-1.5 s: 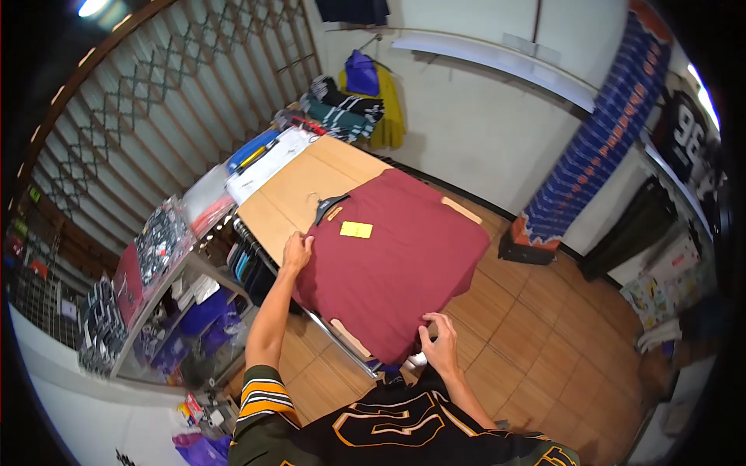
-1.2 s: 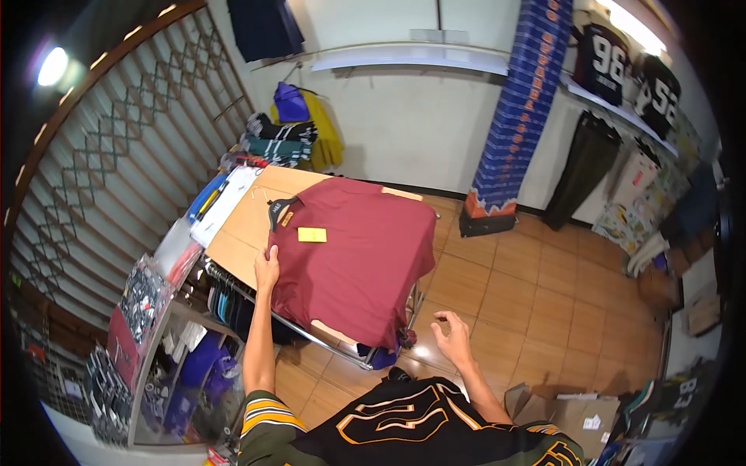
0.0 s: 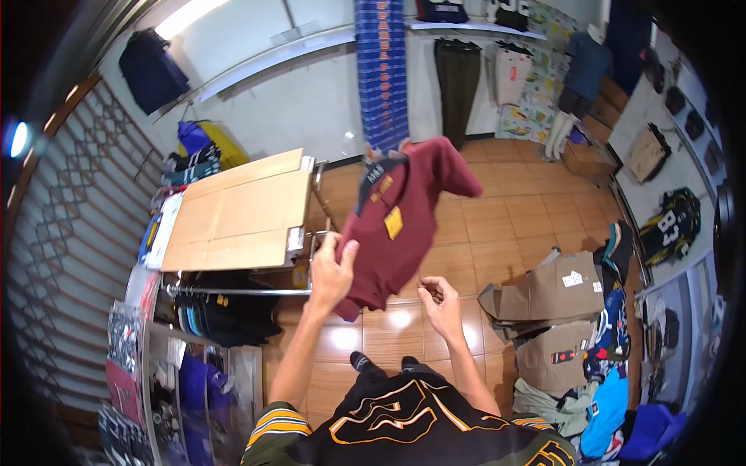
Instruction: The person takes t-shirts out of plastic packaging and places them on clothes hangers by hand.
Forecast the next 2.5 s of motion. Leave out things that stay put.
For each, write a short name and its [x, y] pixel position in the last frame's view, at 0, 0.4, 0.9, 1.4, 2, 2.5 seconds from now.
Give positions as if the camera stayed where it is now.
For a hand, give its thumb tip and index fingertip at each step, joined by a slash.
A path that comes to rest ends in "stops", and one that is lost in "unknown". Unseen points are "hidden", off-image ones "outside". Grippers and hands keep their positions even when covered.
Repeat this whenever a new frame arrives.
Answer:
maroon t-shirt on black hanger: [396, 227] [331, 333] [256, 390] [224, 368] [222, 335] [218, 324]
left hand: [355, 242]/[346, 244] [309, 347]/[299, 344] [240, 403]/[238, 399] [222, 392]/[217, 385] [220, 354]/[218, 350] [218, 354]/[219, 354]
right hand: [420, 289]/[423, 281] [311, 319]/[318, 310] [249, 362]/[254, 358] [224, 345]/[227, 343] [225, 322]/[229, 321] [213, 305]/[217, 303]

